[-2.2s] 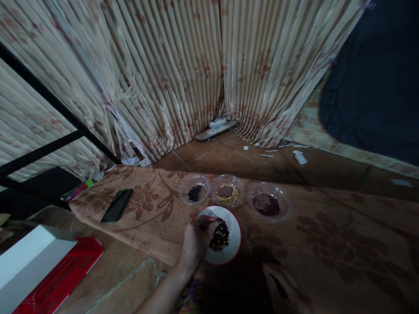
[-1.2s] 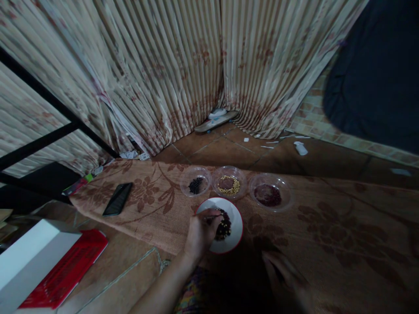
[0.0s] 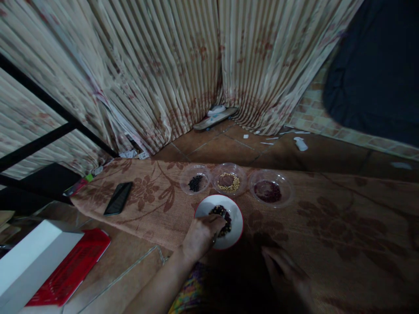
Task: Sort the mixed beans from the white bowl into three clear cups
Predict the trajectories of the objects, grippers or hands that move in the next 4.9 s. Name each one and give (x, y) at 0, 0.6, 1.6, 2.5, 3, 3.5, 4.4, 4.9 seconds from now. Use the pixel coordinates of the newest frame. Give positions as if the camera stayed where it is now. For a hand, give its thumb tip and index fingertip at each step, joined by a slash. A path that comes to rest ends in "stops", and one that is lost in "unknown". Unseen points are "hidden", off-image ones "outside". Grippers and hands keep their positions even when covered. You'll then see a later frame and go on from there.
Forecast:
metal tweezers: (212, 219) (210, 218) (210, 211) (209, 203) (246, 176) (207, 198) (211, 211) (211, 210)
left hand: (220, 226)/(226, 232) (219, 218)/(222, 217) (216, 212)/(217, 213) (216, 206)/(212, 209) (264, 176)/(259, 179) (215, 199)/(211, 197) (218, 214)/(221, 213) (217, 213)/(220, 212)

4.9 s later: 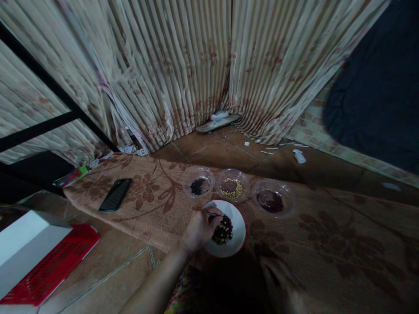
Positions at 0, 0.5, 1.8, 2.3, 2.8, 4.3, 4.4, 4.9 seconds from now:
metal tweezers: (214, 215) (214, 215) (214, 209) (263, 187) (214, 208) (214, 214) stops
left hand: (220, 218)/(223, 217) (221, 219)/(224, 217) (222, 212)/(221, 212) (269, 191)/(274, 190) (219, 214)/(218, 212) (221, 216)/(223, 217) stops

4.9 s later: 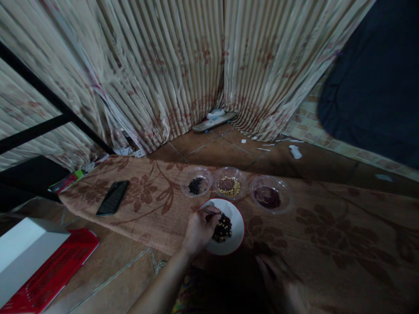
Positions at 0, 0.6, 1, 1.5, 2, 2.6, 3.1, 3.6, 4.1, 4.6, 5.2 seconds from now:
metal tweezers: (212, 214) (212, 214) (212, 214) (214, 216) (214, 217) (214, 201) (254, 182) (209, 212) (214, 216) stops
left hand: (218, 216)/(220, 214) (218, 215)/(220, 215) (218, 215)/(220, 215) (221, 218)/(224, 219) (221, 218)/(225, 221) (226, 204)/(225, 206) (266, 185)/(264, 188) (218, 215)/(216, 214) (222, 219)/(225, 218) (223, 219)/(223, 217) (221, 217)/(222, 216)

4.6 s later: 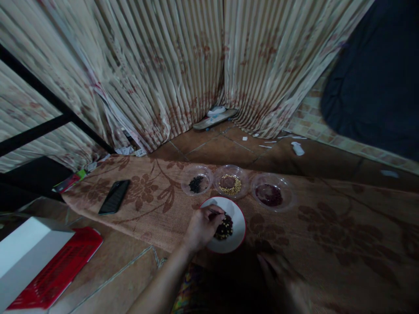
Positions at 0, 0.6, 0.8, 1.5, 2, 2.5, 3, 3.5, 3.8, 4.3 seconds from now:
metal tweezers: (215, 214) (214, 212) (214, 213) (225, 190) (236, 185) (212, 210) stops
left hand: (223, 217)/(224, 215) (221, 215)/(222, 214) (221, 214)/(223, 214) (240, 194)/(238, 195) (246, 190)/(246, 189) (220, 213)/(220, 211) (222, 216)/(224, 217) stops

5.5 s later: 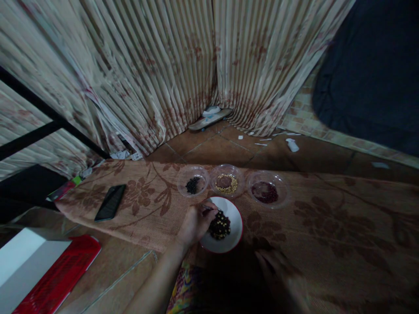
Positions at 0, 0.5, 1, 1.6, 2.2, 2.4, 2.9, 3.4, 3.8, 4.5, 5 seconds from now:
metal tweezers: (208, 210) (179, 188) (175, 202) (200, 211) stops
left hand: (216, 212)/(217, 212) (190, 187)/(188, 188) (189, 201)/(187, 202) (210, 213)/(209, 213) stops

